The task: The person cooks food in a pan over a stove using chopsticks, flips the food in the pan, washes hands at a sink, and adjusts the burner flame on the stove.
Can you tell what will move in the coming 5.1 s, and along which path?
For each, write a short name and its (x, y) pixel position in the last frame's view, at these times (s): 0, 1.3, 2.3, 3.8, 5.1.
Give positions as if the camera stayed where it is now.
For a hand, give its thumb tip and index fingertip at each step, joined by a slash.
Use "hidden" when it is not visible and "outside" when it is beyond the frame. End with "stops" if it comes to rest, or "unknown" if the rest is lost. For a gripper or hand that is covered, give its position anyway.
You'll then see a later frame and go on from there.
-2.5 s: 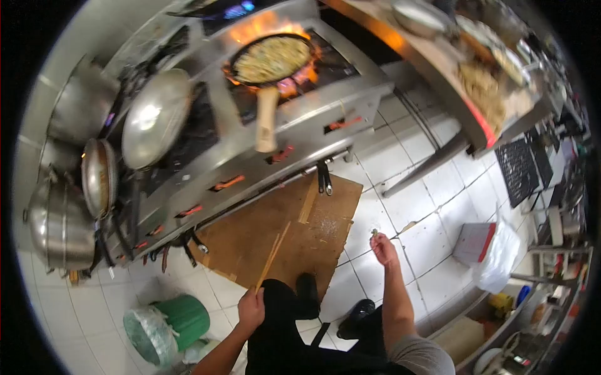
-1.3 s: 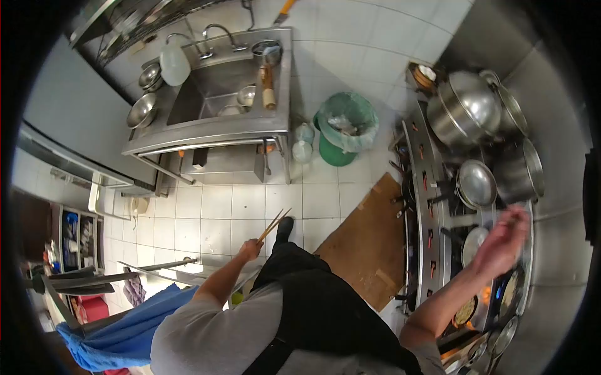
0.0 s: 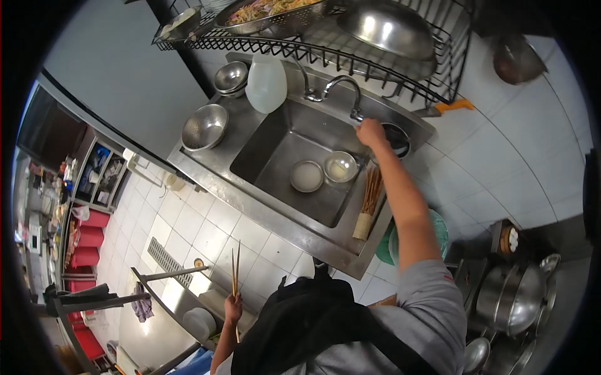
long wooden chopstick: (233, 281) (214, 256) (216, 242) hidden outside
long wooden chopstick: (238, 279) (218, 257) (219, 244) hidden outside
left hand: (238, 292)/(240, 298) (217, 262)/(217, 270) (219, 248)/(218, 257) (305, 292)/(296, 284) outside
right hand: (357, 125)/(362, 122) (385, 134)/(384, 138) (317, 122)/(310, 124) outside outside

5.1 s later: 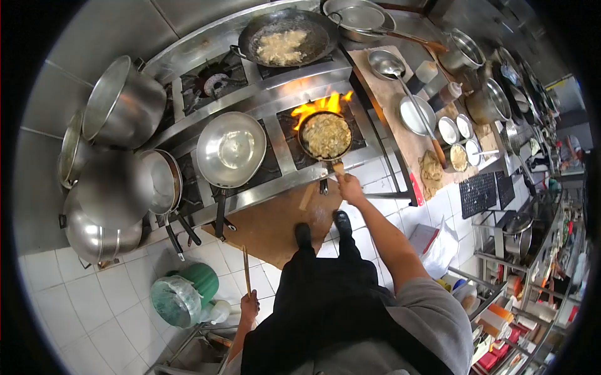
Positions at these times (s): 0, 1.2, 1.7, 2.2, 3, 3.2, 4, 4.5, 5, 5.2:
small black frying pan with wooden handle: (325, 137) (351, 80) outside (336, 131) (327, 128) stops
round vegetable omelette: (326, 136) (361, 79) outside (343, 130) (334, 128) (338, 129) (329, 128) (330, 126) stops
long wooden chopstick: (247, 279) (283, 275) (281, 275) (285, 277) (329, 207) (351, 201) (287, 177) (291, 165) (299, 178) (305, 174)
long wooden chopstick: (249, 279) (285, 275) (283, 274) (287, 276) (334, 201) (355, 175) (377, 144) (383, 140) (401, 136) (404, 131)
left hand: (255, 290)/(254, 299) (292, 285)/(296, 297) (289, 284)/(292, 293) (294, 285)/(297, 295) (335, 198)/(340, 199) (354, 181)/(359, 184) (292, 164)/(290, 162) (298, 156)/(296, 154) (311, 166)/(309, 167) (314, 165)/(312, 166)
right hand: (335, 173)/(340, 181) (390, 119)/(396, 131) (389, 46)/(390, 59) (368, 163)/(373, 173) (359, 166)/(357, 165) (354, 178)/(347, 185) (365, 140)/(361, 138) (373, 136)/(369, 134) (395, 137)/(390, 134) (397, 131)/(394, 131)

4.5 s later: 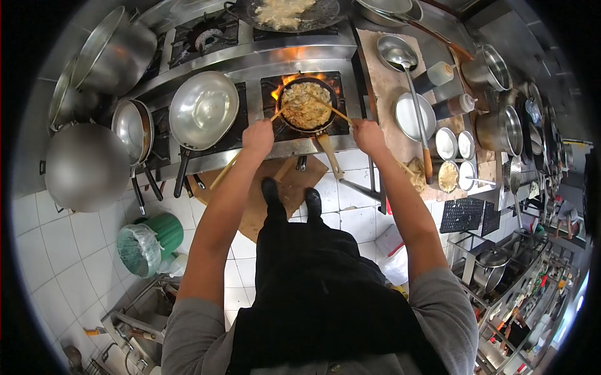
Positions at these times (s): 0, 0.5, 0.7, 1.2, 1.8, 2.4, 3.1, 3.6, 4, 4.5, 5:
long wooden chopstick: (256, 138) (259, 154) (268, 151) (264, 149) (241, 149) (237, 140) (253, 141) (258, 139) (259, 137) (250, 141) (244, 152)
long wooden chopstick: (366, 133) (386, 135) (392, 130) (398, 126) (384, 136) (376, 138) (383, 141) (378, 135) (376, 134) (376, 132) (361, 141)
left hand: (266, 130)/(265, 128) (274, 144)/(273, 144) (279, 144)/(278, 144) (281, 142)/(279, 143) (256, 142)/(254, 143) (255, 132)/(255, 130) (267, 132)/(264, 134) (273, 130)/(271, 130) (274, 127)/(271, 127) (265, 130)/(262, 132) (256, 138)/(254, 141)
right hand: (355, 126)/(352, 122) (378, 133)/(375, 130) (383, 128)/(382, 126) (386, 123)/(384, 122) (366, 133)/(365, 131) (360, 132)/(357, 129) (370, 135)/(366, 130) (369, 129)/(366, 125) (366, 129)/(363, 127) (365, 123)/(362, 122) (345, 124)/(342, 124)

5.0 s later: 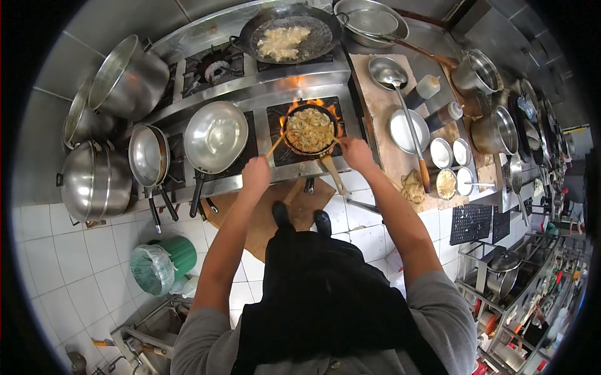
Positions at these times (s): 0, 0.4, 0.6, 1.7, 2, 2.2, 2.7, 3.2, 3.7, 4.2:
long wooden chopstick: (254, 173) (254, 179) (255, 180) (265, 172) (271, 171) (266, 174) (278, 176) (282, 178) (268, 174) (263, 182)
long wooden chopstick: (360, 158) (356, 165) (351, 160) (369, 165) (365, 156) (370, 152) (385, 153) (388, 143) (386, 143) (385, 153)
left hand: (264, 161)/(263, 164) (264, 170)/(263, 173) (263, 171)/(262, 174) (274, 167)/(272, 167) (280, 163)/(278, 164) (276, 167)/(274, 166) (291, 166)/(290, 168) (295, 170)/(292, 171) (282, 165)/(278, 167) (275, 173)/(273, 174)
right hand: (343, 144)/(341, 144) (339, 154)/(337, 153) (340, 155)/(339, 155) (358, 159)/(358, 160) (357, 152)/(356, 153) (360, 150)/(359, 150) (372, 149)/(373, 147) (377, 140)/(379, 139) (375, 139)/(375, 138) (381, 153)/(379, 147)

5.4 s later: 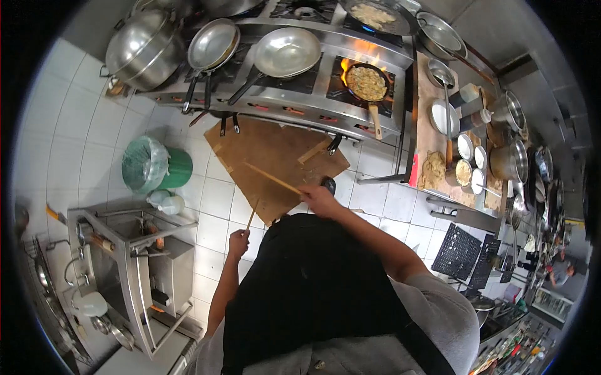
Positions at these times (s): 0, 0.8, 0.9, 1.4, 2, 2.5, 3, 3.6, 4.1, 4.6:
long wooden chopstick: (246, 230) (237, 271) (233, 271) (236, 245) (226, 229) (228, 258) (267, 184) (241, 125) (274, 134) (242, 139)
long wooden chopstick: (291, 188) (269, 194) (267, 193) (296, 207) (308, 200) (293, 188) (268, 194) (244, 116) (277, 134) (249, 140)
tan cleaning rag: (433, 170) (433, 170) (433, 170) (433, 170) (433, 170) (433, 170) (433, 170) (433, 170) (435, 163) (388, 152)
left hand: (248, 230)/(249, 234) (238, 274)/(237, 276) (235, 274)/(235, 279) (237, 249)/(236, 255) (227, 233)/(227, 234) (229, 262)/(230, 264) (265, 184)/(273, 189) (247, 118)/(246, 129) (285, 127)/(280, 133) (249, 143)/(241, 150)
right hand: (302, 197)/(299, 190) (283, 204)/(280, 195) (281, 203)/(278, 195) (308, 221)/(306, 212) (320, 215)/(318, 206) (308, 201)/(304, 190) (277, 207)/(275, 198) (380, 137)/(379, 136) (434, 174)/(438, 164) (396, 164)/(399, 155)

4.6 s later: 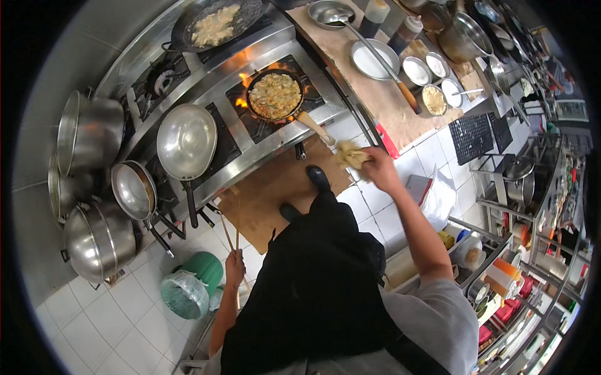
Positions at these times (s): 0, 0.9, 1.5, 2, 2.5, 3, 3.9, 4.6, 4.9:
long wooden chopstick: (232, 251) (243, 267) (219, 291) (216, 297) (219, 302) (214, 286) (218, 257) (214, 256) (205, 272)
long wooden chopstick: (238, 246) (251, 260) (224, 285) (220, 291) (224, 295) (220, 281) (228, 253) (223, 251) (213, 268)
tan cleaning rag: (351, 156) (306, 68) (295, 128) (228, 193) (200, 196) (319, 117) (339, 101) (293, 147) (251, 164)
left hand: (240, 249)/(241, 258) (254, 273)/(255, 282) (226, 294)/(228, 301) (222, 300)/(225, 307) (229, 308)/(230, 314) (220, 292)/(222, 300) (227, 265)/(227, 274) (221, 264)/(223, 273) (212, 280)/(213, 288)
right hand: (367, 164)/(364, 152) (316, 79)/(310, 70) (297, 143)/(296, 132) (236, 185)/(229, 177) (200, 210)/(195, 205) (316, 129)/(323, 121) (344, 108)/(347, 106) (303, 140)/(304, 138) (254, 162)/(262, 160)

